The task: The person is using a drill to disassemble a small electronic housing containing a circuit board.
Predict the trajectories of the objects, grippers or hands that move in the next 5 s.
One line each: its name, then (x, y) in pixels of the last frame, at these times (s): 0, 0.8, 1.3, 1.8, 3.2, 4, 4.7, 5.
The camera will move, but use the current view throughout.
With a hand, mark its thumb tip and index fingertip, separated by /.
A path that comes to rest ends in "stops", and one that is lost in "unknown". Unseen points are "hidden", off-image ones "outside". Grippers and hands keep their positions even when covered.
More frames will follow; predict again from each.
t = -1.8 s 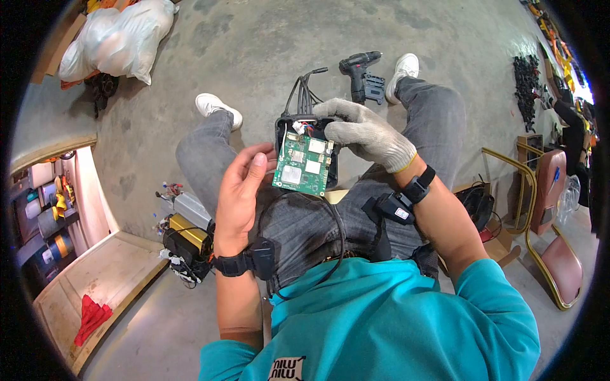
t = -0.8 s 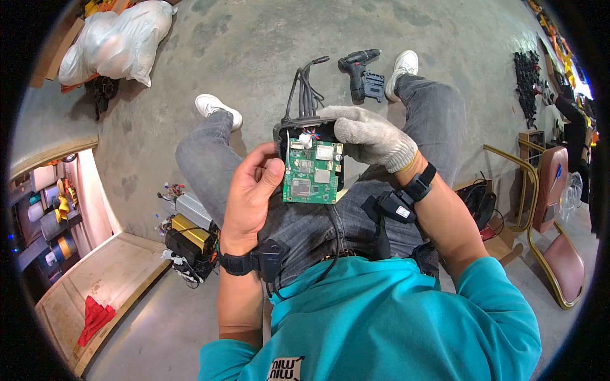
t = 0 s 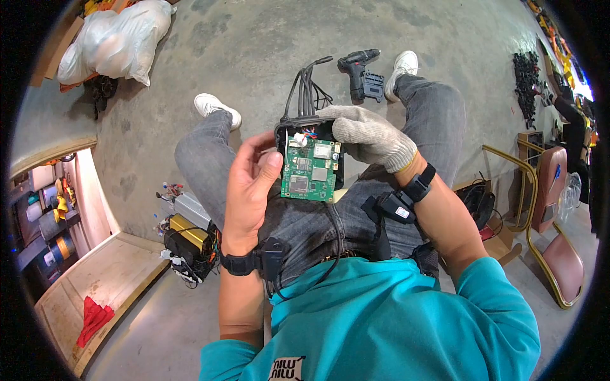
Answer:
black electronic housing with green circuit board and cables: (310, 160) (311, 166) (315, 170) (319, 175) (324, 178) (322, 175) stops
left hand: (278, 153)/(284, 141) (295, 148)/(293, 133) (287, 141)/(281, 137) (285, 140)/(279, 145) (285, 142)/(281, 153) (299, 163)/(287, 138) (284, 169)/(283, 147) (293, 176)/(290, 148)
right hand: (331, 124)/(306, 119) (324, 132)/(304, 128) (321, 135)/(306, 137) (322, 141)/(306, 138) (321, 146)/(306, 141) (324, 137)/(307, 136) (325, 136)/(308, 132) (327, 135)/(308, 131)

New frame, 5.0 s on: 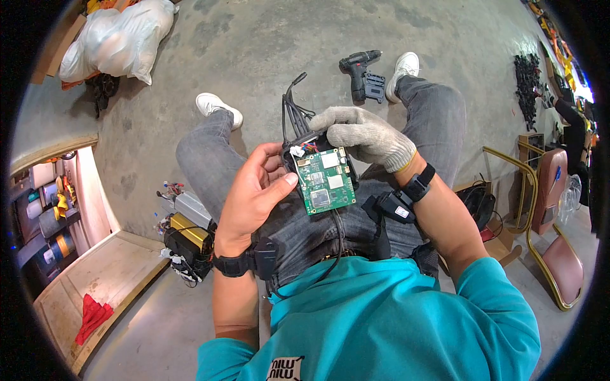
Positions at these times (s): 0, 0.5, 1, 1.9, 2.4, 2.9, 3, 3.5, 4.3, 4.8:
left hand: (294, 175)/(291, 146) (297, 176)/(289, 142) (291, 171)/(282, 134) (292, 171)/(283, 135) unknown

